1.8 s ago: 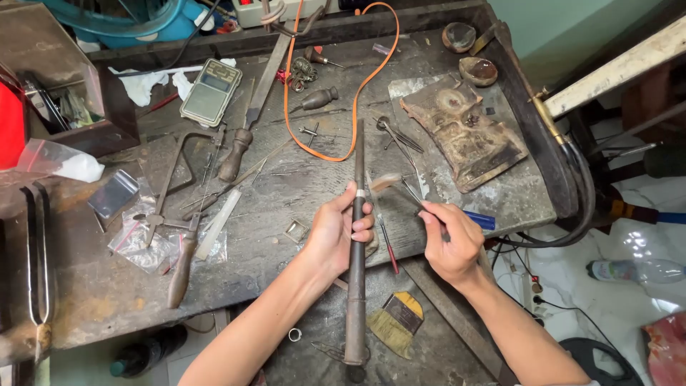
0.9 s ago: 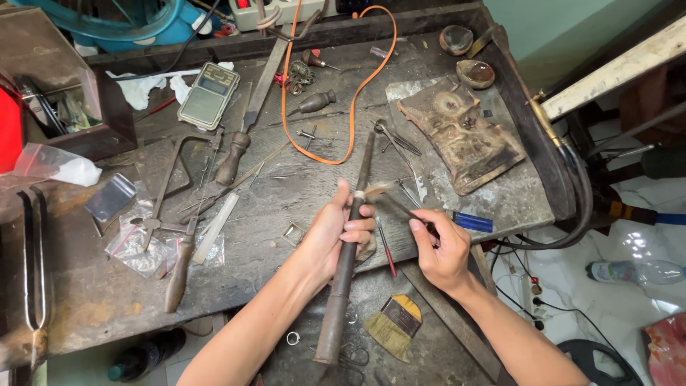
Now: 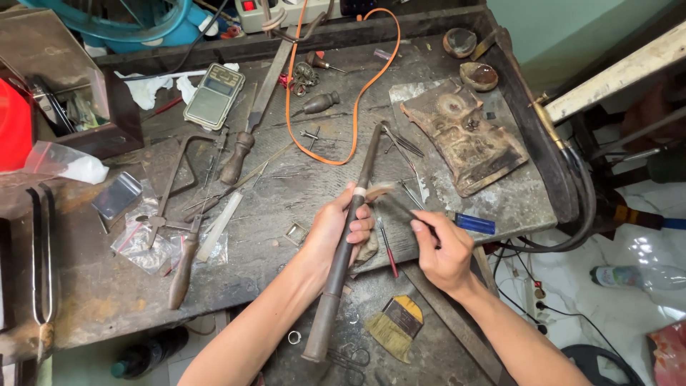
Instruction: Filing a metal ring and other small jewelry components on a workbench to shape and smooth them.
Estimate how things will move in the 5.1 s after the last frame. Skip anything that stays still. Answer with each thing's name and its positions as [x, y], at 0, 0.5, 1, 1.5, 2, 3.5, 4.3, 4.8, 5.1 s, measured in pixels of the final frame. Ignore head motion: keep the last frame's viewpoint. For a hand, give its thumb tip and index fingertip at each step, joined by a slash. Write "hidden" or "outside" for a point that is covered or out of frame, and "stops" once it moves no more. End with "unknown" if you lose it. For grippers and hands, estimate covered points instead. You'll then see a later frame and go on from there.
tapered steel ring mandrel: [345, 243] [343, 242] [342, 241] [340, 239] [342, 241] [341, 240] [358, 252] [380, 236] [444, 274]
wide silver ring: [360, 191] [361, 191] [358, 190] [355, 190] [358, 192] [355, 194] [357, 207] [363, 208] [348, 223]
left hand: [354, 183]/[374, 196] [356, 176]/[365, 202] [352, 176]/[367, 195] [347, 169]/[365, 195] [354, 175]/[372, 196] [350, 177]/[372, 201] [349, 188]/[371, 204] [374, 210]/[384, 199] [307, 164]/[306, 141]
right hand: [413, 221]/[410, 216] [415, 220]/[412, 215] [418, 220]/[415, 216] [419, 216]/[417, 212] [422, 217]/[420, 213] [420, 214]/[416, 212] [406, 233]/[407, 221] [412, 319]/[397, 301] [485, 317]/[487, 298]

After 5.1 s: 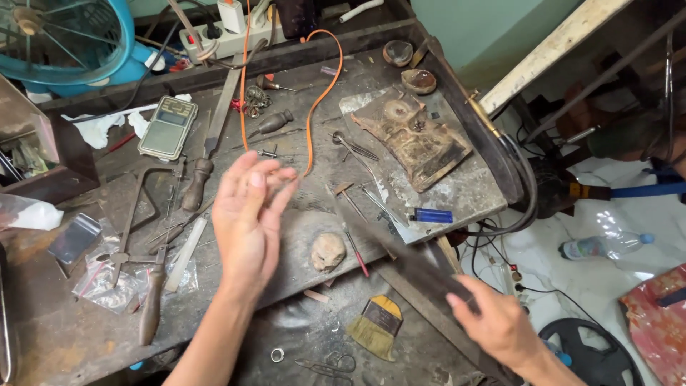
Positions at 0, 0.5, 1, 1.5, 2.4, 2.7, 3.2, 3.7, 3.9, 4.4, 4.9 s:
tapered steel ring mandrel: [409, 265] [483, 151] [473, 156] [470, 160] stops
wide silver ring: [311, 229] [293, 255] [294, 251] [290, 251] [290, 251] [290, 251] [290, 251] [280, 253] [279, 270] [329, 324] hidden
large flat metal file: [434, 316] [434, 316] [434, 316] [434, 316] [432, 314] [432, 329] [357, 335] [318, 300] [310, 296] stops
small square metal buckle: [265, 249] [265, 249] [265, 249] [265, 249] [265, 249] [265, 249] [245, 240] [221, 233] stops
left hand: [259, 176]/[257, 156] [313, 255]/[303, 235] [310, 260]/[297, 236] [390, 350]/[385, 361] [349, 328]/[346, 311] [296, 305]/[291, 282] [249, 252]/[229, 224] [284, 261]/[279, 234] [289, 275]/[271, 255] [327, 324]/[319, 321] [330, 369]/[307, 335]
right hand: [453, 299]/[451, 281] [498, 207]/[512, 196] [480, 182]/[495, 176] [359, 365]/[311, 333] [435, 342]/[448, 319] [450, 349]/[453, 330] [384, 372]/[387, 354] [323, 336]/[341, 322] [306, 334]/[323, 327] [327, 330]/[323, 316] [317, 308]/[309, 300]

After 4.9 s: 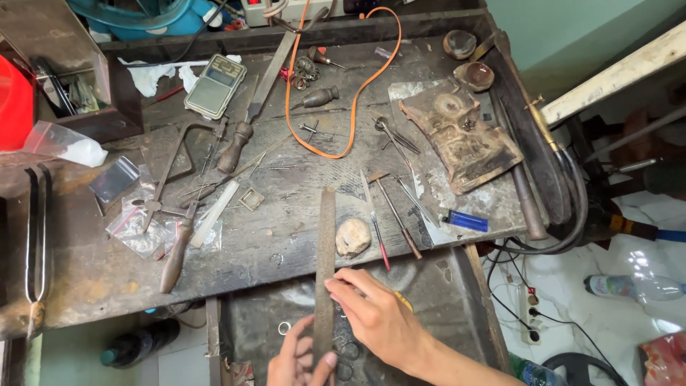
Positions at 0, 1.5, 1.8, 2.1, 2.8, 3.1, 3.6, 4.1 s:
wide silver ring: hidden hidden hidden [342, 202] [340, 200] [341, 194] [342, 183] hidden
large flat metal file: [325, 277] [323, 234] [322, 235] [323, 233] [312, 228] stops
left hand: [335, 355]/[317, 317] [319, 282]/[310, 249] [317, 280]/[310, 249] [317, 280]/[309, 249] [294, 283]/[286, 253] stops
right hand: [336, 293]/[329, 284] [347, 238]/[337, 235] [337, 205]/[335, 215] [342, 204]/[341, 213] [335, 203]/[331, 199] [328, 216]/[321, 226] [338, 180]/[341, 185] [340, 188]/[334, 201]

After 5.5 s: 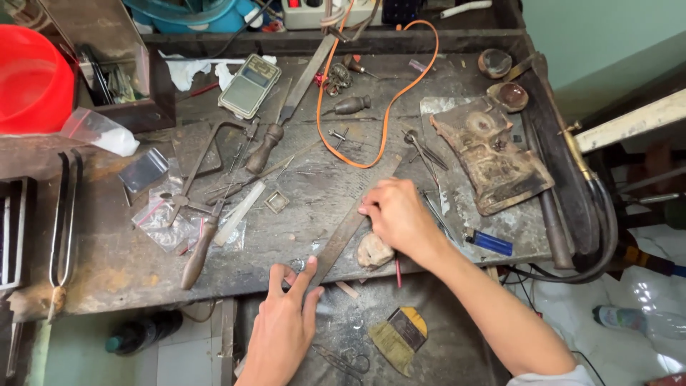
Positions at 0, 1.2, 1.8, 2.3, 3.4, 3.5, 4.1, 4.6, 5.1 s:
wide silver ring: [362, 209] hidden hidden [356, 219] [345, 199] [345, 199] [349, 219] hidden hidden
right hand: [358, 206]/[359, 210] [352, 235]/[355, 234] [358, 200]/[364, 213] [353, 224]/[346, 215] [376, 206]/[376, 206] [369, 196]/[369, 201] [350, 230]/[353, 226] [352, 238]/[352, 247] [378, 200]/[376, 214]

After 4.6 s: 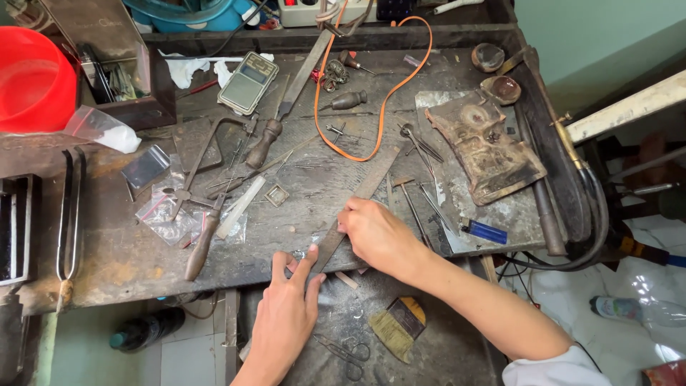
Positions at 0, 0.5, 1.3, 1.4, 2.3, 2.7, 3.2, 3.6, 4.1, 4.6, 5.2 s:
wide silver ring: hidden hidden hidden hidden [324, 221] [329, 217] [336, 222] [341, 226] [343, 222] [369, 184] [356, 206]
right hand: [351, 229]/[351, 237] [376, 192]/[373, 206] [385, 189]/[375, 200] [359, 233]/[348, 236] [348, 211]/[338, 206] [330, 220]/[322, 216] [358, 225]/[355, 227] [352, 231]/[349, 238] [355, 221]/[341, 231] [363, 184]/[380, 198] [342, 215]/[365, 214]

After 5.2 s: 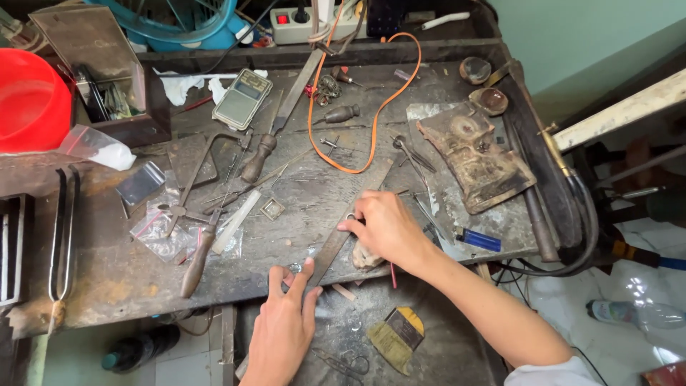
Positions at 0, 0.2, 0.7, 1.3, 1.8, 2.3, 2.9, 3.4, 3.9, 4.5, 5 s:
wide silver ring: [352, 218] [351, 218] hidden hidden hidden hidden [361, 194] [351, 216] hidden hidden hidden
right hand: [338, 227]/[361, 225] [345, 228]/[341, 197] [374, 211]/[362, 216] [356, 224]/[348, 226] [372, 197]/[373, 204] [334, 245]/[348, 256] [357, 194]/[381, 205] [347, 220]/[346, 209] [371, 220]/[349, 226] [360, 190]/[374, 201] [333, 240]/[353, 250]

